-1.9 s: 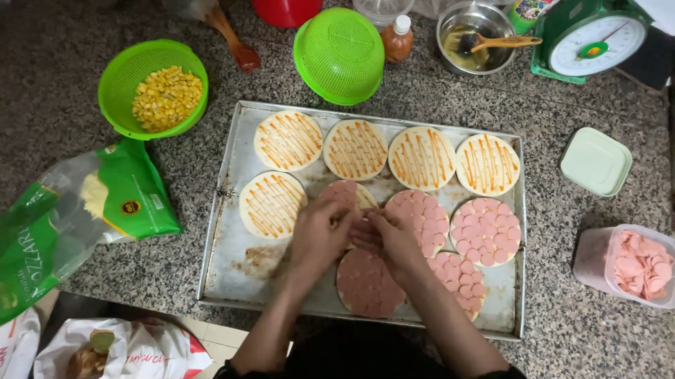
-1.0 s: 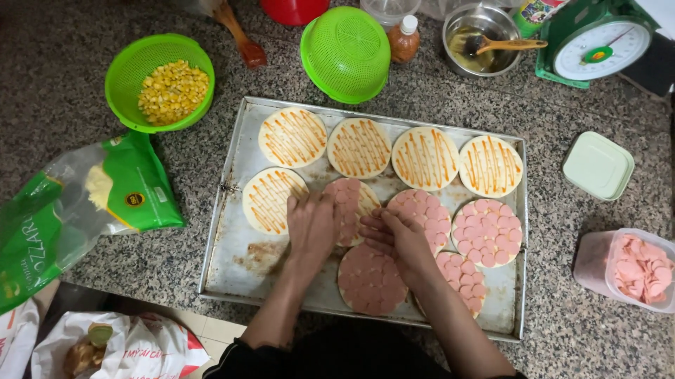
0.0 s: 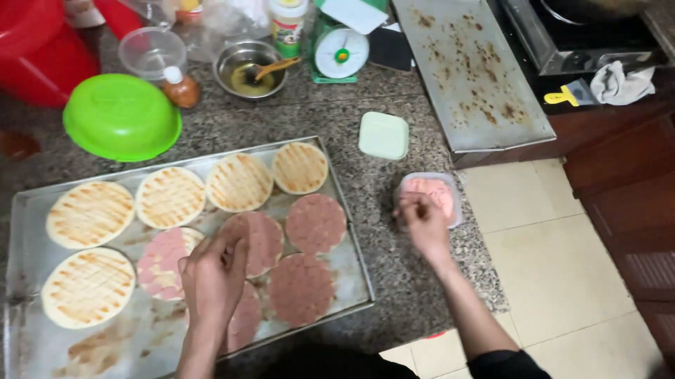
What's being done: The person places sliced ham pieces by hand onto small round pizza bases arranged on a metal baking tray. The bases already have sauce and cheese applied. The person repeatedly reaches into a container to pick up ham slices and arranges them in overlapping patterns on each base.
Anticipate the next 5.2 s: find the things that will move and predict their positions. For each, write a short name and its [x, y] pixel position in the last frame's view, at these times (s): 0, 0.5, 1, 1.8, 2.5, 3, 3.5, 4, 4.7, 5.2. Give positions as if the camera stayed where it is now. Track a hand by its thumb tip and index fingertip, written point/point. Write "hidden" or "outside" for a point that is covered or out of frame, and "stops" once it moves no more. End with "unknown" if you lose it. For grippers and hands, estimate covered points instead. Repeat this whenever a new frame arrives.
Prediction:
handful of pink ham slices: hidden hidden hidden hidden [423, 203] [428, 208] [309, 244] [209, 284] [213, 271] [213, 272]
left hand: [242, 245]/[240, 243] [308, 245]/[302, 235] [318, 247]/[315, 232] [345, 249]/[342, 245] [343, 251]/[340, 248] [358, 243]/[356, 238] [309, 262]/[304, 259] [184, 290]/[187, 290] [176, 278]/[177, 279] [179, 282]/[177, 283]
right hand: [405, 202]/[401, 201] [408, 212]/[402, 197] [424, 193]/[417, 187] [419, 209]/[404, 189] [421, 210]/[419, 205] [420, 185]/[422, 200] [303, 234]/[300, 236] [204, 271]/[198, 274] [207, 266]/[201, 263] [207, 263]/[203, 256]

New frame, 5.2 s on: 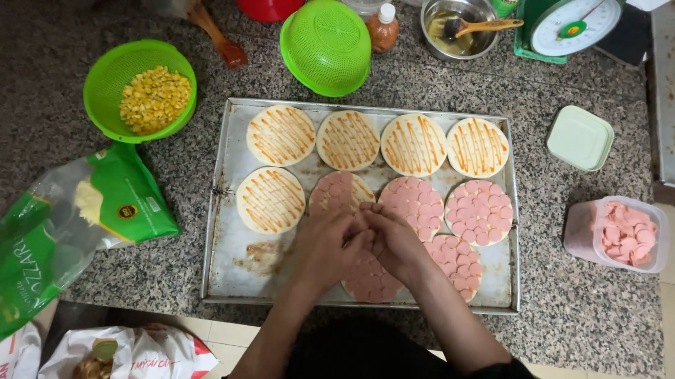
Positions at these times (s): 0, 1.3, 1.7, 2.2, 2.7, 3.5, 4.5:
handful of pink ham slices: [368, 223] [369, 235] [385, 225] [386, 224] [376, 225] [376, 216] [372, 214]
left hand: [367, 229]/[361, 229] [353, 230]/[354, 221] [334, 226]/[329, 225] [332, 217]/[325, 221] [355, 222]/[350, 218] [342, 201]/[342, 197] [328, 201]/[326, 200]
right hand: [367, 213]/[361, 205] [359, 211]/[360, 220] [386, 204]/[383, 215] [393, 201]/[387, 220] [387, 198]/[381, 215] [374, 194]/[367, 205] [368, 200]/[358, 201]

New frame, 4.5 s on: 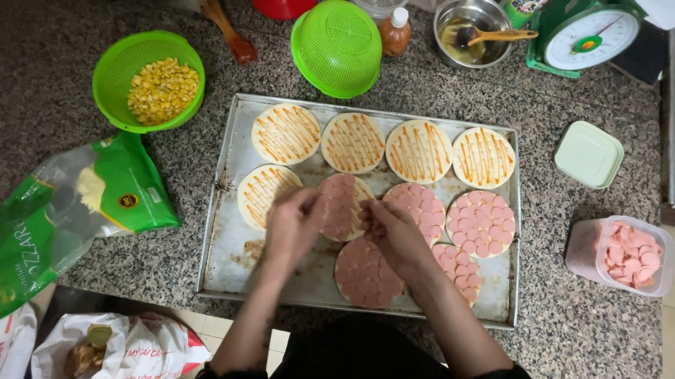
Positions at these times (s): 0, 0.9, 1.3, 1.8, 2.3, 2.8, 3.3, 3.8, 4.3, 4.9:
handful of pink ham slices: [374, 219] [373, 220] [369, 220] [359, 230] [371, 225] [372, 230] [378, 229] [375, 223] [389, 223] [402, 222]
left hand: [331, 203]/[329, 201] [329, 197]/[322, 208] [329, 197]/[318, 209] [347, 216]/[346, 209] [335, 210]/[331, 208] [328, 207]/[319, 214] [326, 202]/[327, 198] [348, 202]/[351, 193] [361, 198]/[359, 197] [358, 183]/[350, 187]
right hand: [371, 205]/[361, 205] [371, 202]/[366, 208] [365, 199]/[363, 208] [352, 207]/[350, 216] [368, 204]/[366, 208] [363, 214]/[364, 214] [369, 212]/[367, 210] [372, 213]/[369, 209] [385, 215]/[379, 209] [396, 209]/[392, 204]

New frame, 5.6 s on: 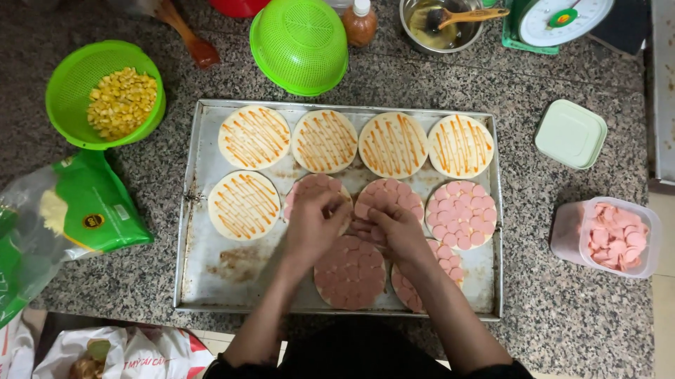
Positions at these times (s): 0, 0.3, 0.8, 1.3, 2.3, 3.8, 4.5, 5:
handful of pink ham slices: [372, 225] [373, 228] [385, 224] [384, 225] [387, 226] [382, 228] hidden hidden
left hand: [354, 211]/[348, 209] [367, 214]/[364, 207] [341, 191]/[337, 196] [344, 191]/[336, 200] [352, 208]/[343, 213] [365, 222]/[362, 217] [345, 223]/[340, 226] [341, 213]/[333, 217]
right hand: [363, 209]/[359, 208] [364, 210]/[360, 211] [382, 206]/[374, 208] [375, 210]/[372, 207] [385, 225]/[389, 209] [409, 196]/[385, 191] [403, 208]/[383, 202] [401, 211]/[383, 206]

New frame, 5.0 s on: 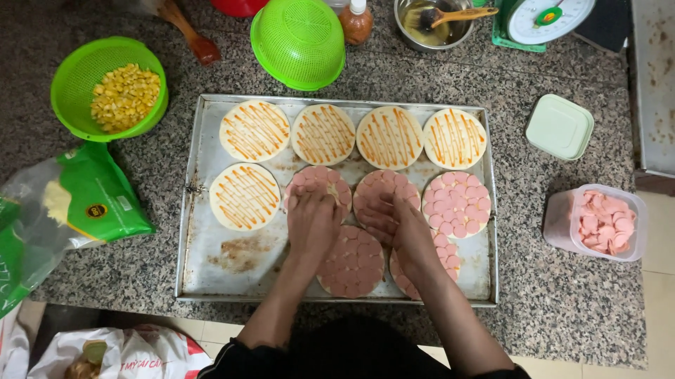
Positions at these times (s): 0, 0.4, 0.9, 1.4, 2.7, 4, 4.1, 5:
small bunch of pink ham slices: hidden hidden hidden hidden [591, 234] [367, 222] [363, 218] [354, 217]
left hand: [339, 204]/[332, 208] [342, 217]/[341, 217] [357, 226]/[360, 215] [436, 228]/[436, 220] [554, 247]/[552, 235] [323, 227]/[319, 232] [324, 222]/[321, 223] [331, 217]/[321, 207]
right hand: [398, 198]/[380, 196] [399, 200]/[382, 197] [425, 219]/[410, 214] [621, 226]/[618, 226] [595, 215]/[565, 215] [349, 218]/[351, 226] [355, 217]/[358, 223] [346, 216]/[345, 218]

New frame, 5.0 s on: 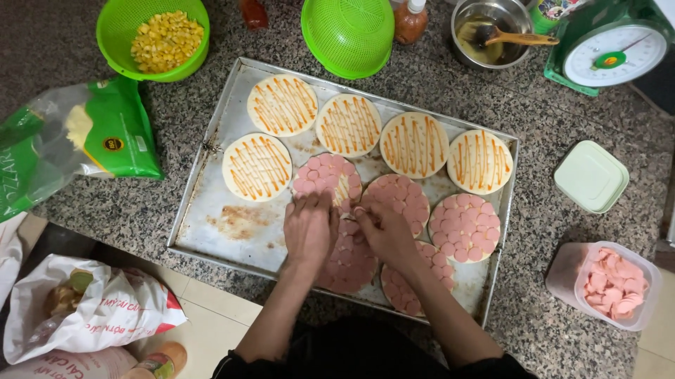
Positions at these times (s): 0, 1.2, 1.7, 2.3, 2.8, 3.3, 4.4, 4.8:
small bunch of pink ham slices: [361, 216] [353, 208] [361, 207] [383, 202] [375, 202] [362, 207] hidden hidden
left hand: [337, 210]/[330, 198] [349, 202]/[345, 200] [357, 200]/[356, 201] [347, 186]/[343, 186] [345, 172]/[341, 169] [328, 182]/[328, 184] [337, 183]/[330, 179] [433, 212]/[431, 210]
right hand: [353, 212]/[351, 214] [353, 204]/[351, 206] [358, 193]/[354, 202] [382, 191]/[380, 194] [372, 197]/[371, 200] [368, 198]/[362, 198] [403, 205]/[394, 203] [574, 260]/[566, 256]

